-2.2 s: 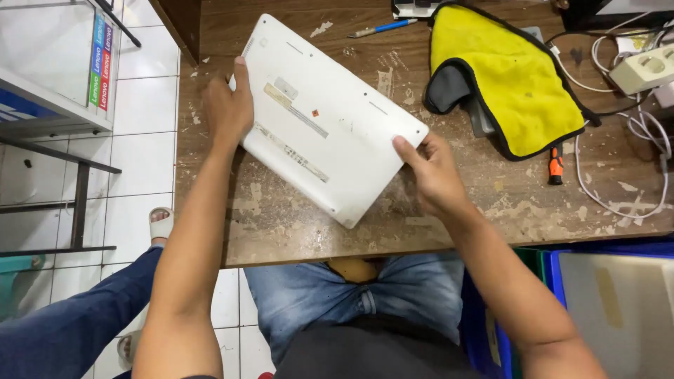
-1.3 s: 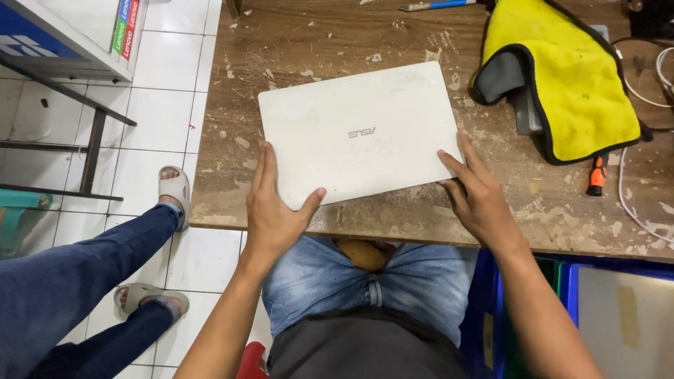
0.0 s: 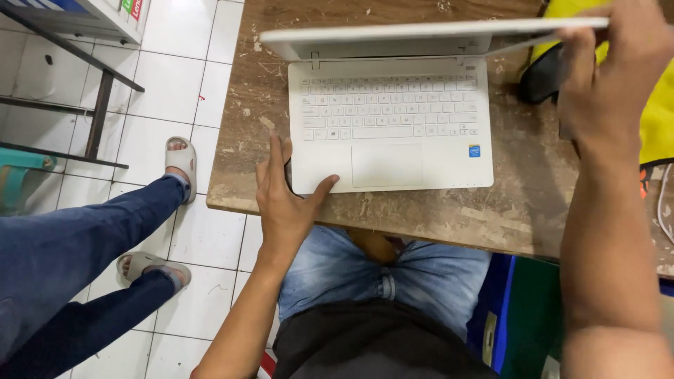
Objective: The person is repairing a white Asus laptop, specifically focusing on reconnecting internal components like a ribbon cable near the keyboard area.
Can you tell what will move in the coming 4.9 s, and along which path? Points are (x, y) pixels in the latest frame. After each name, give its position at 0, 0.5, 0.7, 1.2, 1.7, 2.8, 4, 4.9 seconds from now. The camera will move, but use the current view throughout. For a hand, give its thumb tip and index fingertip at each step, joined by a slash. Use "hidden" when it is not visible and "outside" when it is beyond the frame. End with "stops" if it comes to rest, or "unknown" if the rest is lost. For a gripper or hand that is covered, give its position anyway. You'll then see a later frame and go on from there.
white Asus laptop: (388, 100) (388, 73) (391, 72) (364, 74) (355, 88) (355, 88) (355, 88) (361, 60)
yellow cloth with black trim: (642, 111) (642, 111) (642, 111) (642, 111) (651, 28) (541, 37) stops
translucent plastic compartment box: (579, 108) (579, 108) (579, 108) (579, 108) (579, 108) (581, 93) (596, 80) (619, 78)
black pry tool: hidden hidden hidden hidden (653, 114) (653, 114) (639, 107) (489, 69)
left hand: (338, 178)/(271, 133) (338, 175)/(289, 136) (341, 174)/(296, 133) (396, 159)/(380, 101) (626, 92)/outside outside/(665, 30) (541, 130)/(575, 106) (418, 182)/(439, 122)

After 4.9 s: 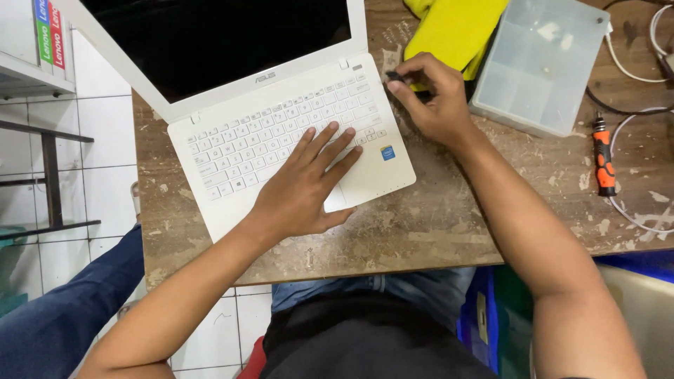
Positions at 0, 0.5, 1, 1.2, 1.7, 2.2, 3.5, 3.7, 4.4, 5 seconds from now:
black pry tool: (402, 79) (400, 93) (398, 93) (399, 97) (400, 100) (402, 102) (395, 121) (404, 138) (418, 147) (418, 147)
orange and black screwdriver: (603, 158) (603, 158) (603, 158) (603, 158) (603, 158) (603, 158) (603, 158) (603, 158) (604, 156) (485, 120)
left hand: (357, 211)/(362, 149) (376, 194)/(366, 128) (382, 190)/(366, 135) (368, 176)/(362, 132) (354, 133)/(359, 131) (347, 141)/(354, 138) (363, 208)/(361, 137) (354, 224)/(366, 151) (377, 225)/(373, 159) (367, 218)/(369, 154)
right hand: (389, 82)/(394, 75) (384, 101)/(390, 89) (386, 97)/(393, 90) (386, 101)/(391, 94) (388, 102)/(392, 94) (391, 106)/(387, 95) (375, 100)/(383, 104) (381, 118)/(388, 119) (590, 150)/(602, 150) (469, 126)/(478, 113)

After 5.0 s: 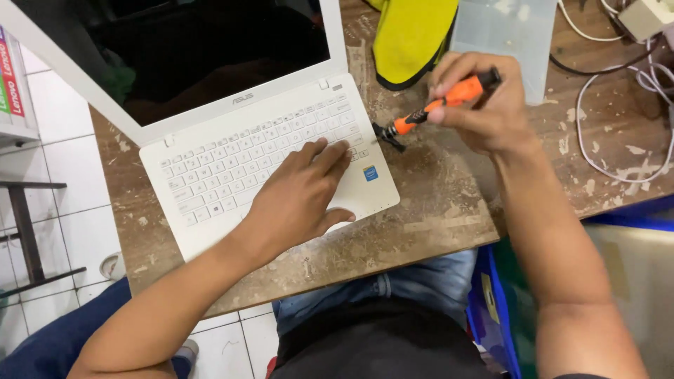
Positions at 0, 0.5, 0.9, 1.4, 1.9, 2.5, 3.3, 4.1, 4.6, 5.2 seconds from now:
orange and black screwdriver: (444, 101) (376, 87) (367, 94) (366, 92) (368, 87) (363, 92) (392, 84) (391, 68) (372, 90) (367, 97)
left hand: (352, 219)/(343, 155) (347, 219)/(340, 153) (350, 221)/(340, 148) (347, 220)/(342, 147) (346, 219)/(341, 146) (345, 218)/(343, 146) (345, 218)/(335, 151) (350, 196)/(339, 154) (314, 187)/(309, 137) (313, 170)/(289, 110)
right hand: (432, 110)/(438, 96) (360, 65)/(380, 98) (344, 81)/(368, 110) (344, 78)/(368, 107) (346, 74)/(371, 104) (340, 80)/(363, 110) (373, 63)/(394, 94) (363, 66)/(387, 85) (354, 93)/(370, 88) (389, 147)/(386, 131)

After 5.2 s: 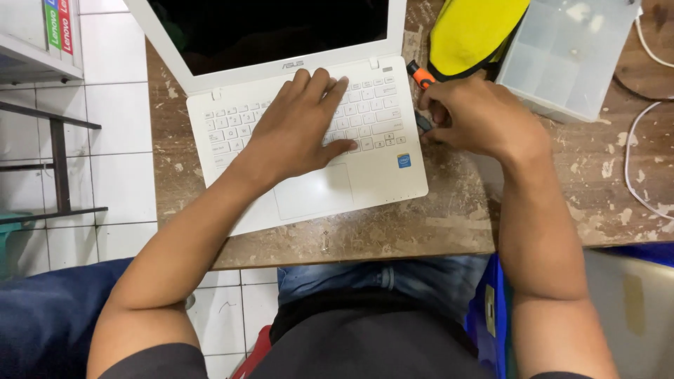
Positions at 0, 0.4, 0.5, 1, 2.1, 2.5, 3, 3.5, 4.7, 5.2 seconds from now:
black pry tool: (425, 124) (422, 90) (413, 79) (400, 82) stops
left hand: (352, 145)/(341, 80) (354, 127)/(355, 87) (356, 125)/(356, 84) (356, 112)/(365, 86) (371, 104)/(371, 105) (378, 99)/(372, 105) (375, 105)/(374, 103) (372, 102)/(374, 93) (373, 102)/(379, 101) (374, 102)/(381, 99)
right hand: (433, 136)/(433, 119) (427, 97)/(419, 83) (413, 93)/(405, 73) (398, 87)/(389, 68) (398, 92)/(388, 73) (398, 92)/(388, 73) (398, 91)/(386, 72) (397, 88)/(386, 71) (393, 89)/(383, 72) (388, 92)/(384, 76)

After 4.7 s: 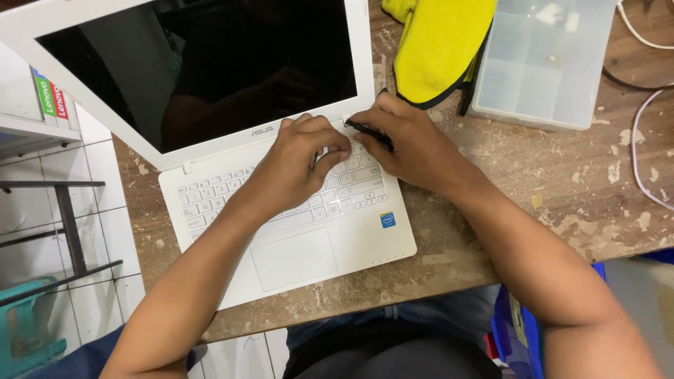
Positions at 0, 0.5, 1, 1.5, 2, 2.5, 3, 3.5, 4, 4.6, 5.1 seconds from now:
black pry tool: (370, 133) (368, 135) (366, 133) (344, 146) (344, 158) (345, 146) (344, 142) (344, 136) (349, 130) (340, 142) (343, 141)
small white keycap: hidden (345, 151) (327, 124) (325, 119) (328, 126) (326, 126) (330, 128) (330, 133) (331, 128) (327, 136) (330, 137)
left hand: (344, 155)/(349, 154) (344, 156)/(350, 153) (327, 127)/(332, 121) (323, 122)/(321, 121) (327, 130)/(333, 115) (324, 130)/(331, 112) (329, 138)/(335, 116) (335, 140)/(339, 120) (332, 136)/(334, 115) (339, 151)/(337, 127) (340, 152)/(337, 126)
right hand: (363, 137)/(350, 121) (359, 141)/(350, 128) (354, 137)/(352, 127) (339, 152)/(334, 144) (341, 158)/(336, 152) (341, 150)/(344, 153) (337, 141)/(343, 145) (336, 139)/(343, 145) (345, 129)/(351, 138) (333, 144)/(345, 150) (337, 140)/(342, 152)

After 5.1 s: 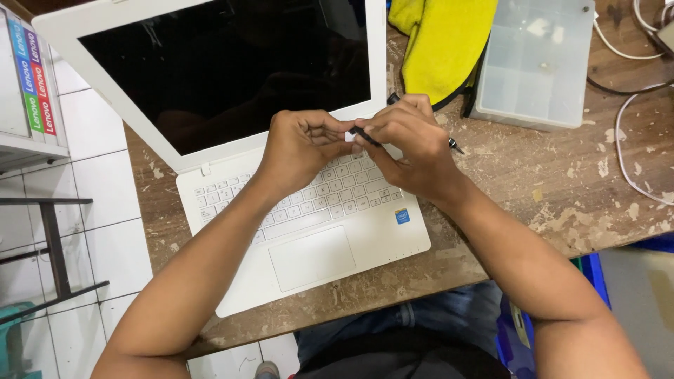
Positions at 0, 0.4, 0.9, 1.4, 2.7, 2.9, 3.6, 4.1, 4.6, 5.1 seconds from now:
black pry tool: (366, 137) (362, 139) (381, 119) (373, 130) (366, 119) stops
left hand: (359, 150)/(357, 126) (361, 147)/(358, 125) (356, 142)/(359, 121) (353, 145)/(357, 94) (344, 149)/(349, 147) (342, 149)/(345, 148) (338, 155)/(339, 151) (337, 163)/(337, 151) (337, 163)/(338, 153) (333, 167)/(338, 156)
right hand: (359, 137)/(366, 147) (361, 136)/(367, 143) (383, 114)/(395, 113) (373, 131)/(368, 113) (366, 149)/(361, 150) (364, 150)/(360, 153) stops

